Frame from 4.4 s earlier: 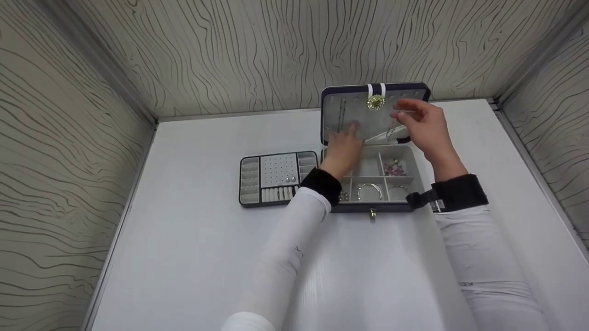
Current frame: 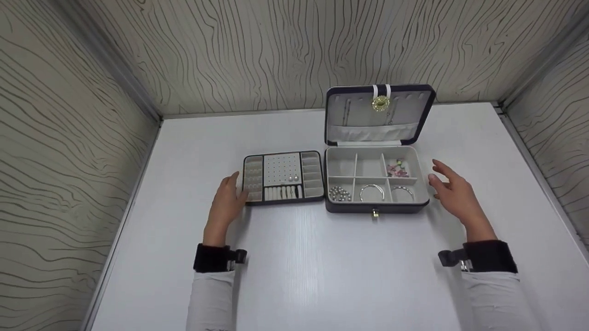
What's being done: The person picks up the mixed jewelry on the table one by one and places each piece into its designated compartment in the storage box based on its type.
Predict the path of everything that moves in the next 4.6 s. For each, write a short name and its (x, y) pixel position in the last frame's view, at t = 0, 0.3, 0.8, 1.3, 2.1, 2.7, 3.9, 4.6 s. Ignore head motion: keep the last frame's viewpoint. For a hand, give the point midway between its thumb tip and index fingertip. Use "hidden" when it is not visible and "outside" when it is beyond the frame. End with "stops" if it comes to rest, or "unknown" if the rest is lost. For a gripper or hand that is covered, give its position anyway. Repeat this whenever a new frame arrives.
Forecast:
jewelry organizer tray: (283, 177) (283, 177) (283, 177) (282, 178) (276, 179) (274, 178) (315, 168) (354, 179)
left hand: (250, 189) (248, 193) (251, 194) (252, 194) (246, 193) (242, 190) (276, 182) (314, 187)
right hand: (438, 174) (435, 180) (429, 185) (430, 187) (430, 187) (430, 187) (425, 181) (408, 180)

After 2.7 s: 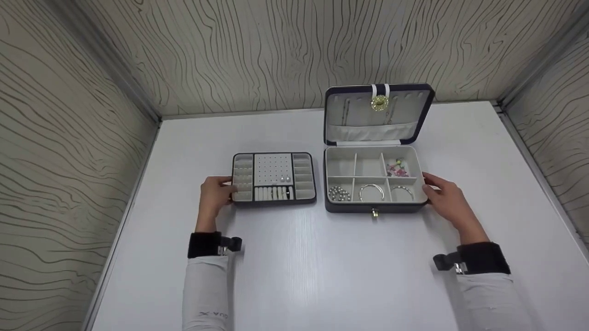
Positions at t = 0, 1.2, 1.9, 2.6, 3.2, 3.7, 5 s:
jewelry organizer tray: (273, 178) (314, 168) (353, 179) (376, 177) (380, 173) (376, 170) (374, 173)
left hand: (242, 191) (276, 182) (313, 187) (337, 188) (343, 195) (338, 185) (338, 190)
right hand: (430, 186) (425, 180) (407, 180) (427, 180) (432, 175) (427, 174) (425, 176)

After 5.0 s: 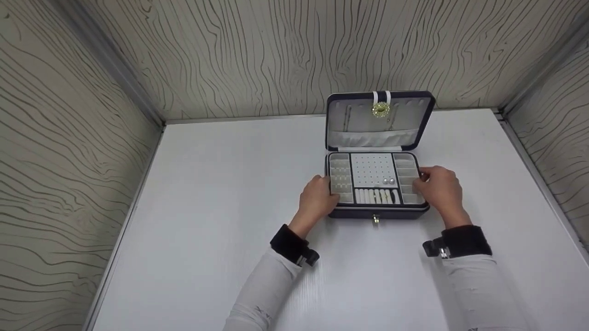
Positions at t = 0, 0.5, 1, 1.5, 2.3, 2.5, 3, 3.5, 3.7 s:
right hand: (426, 183) (425, 184) (425, 183) (425, 183) (424, 167) (423, 149) (430, 117) stops

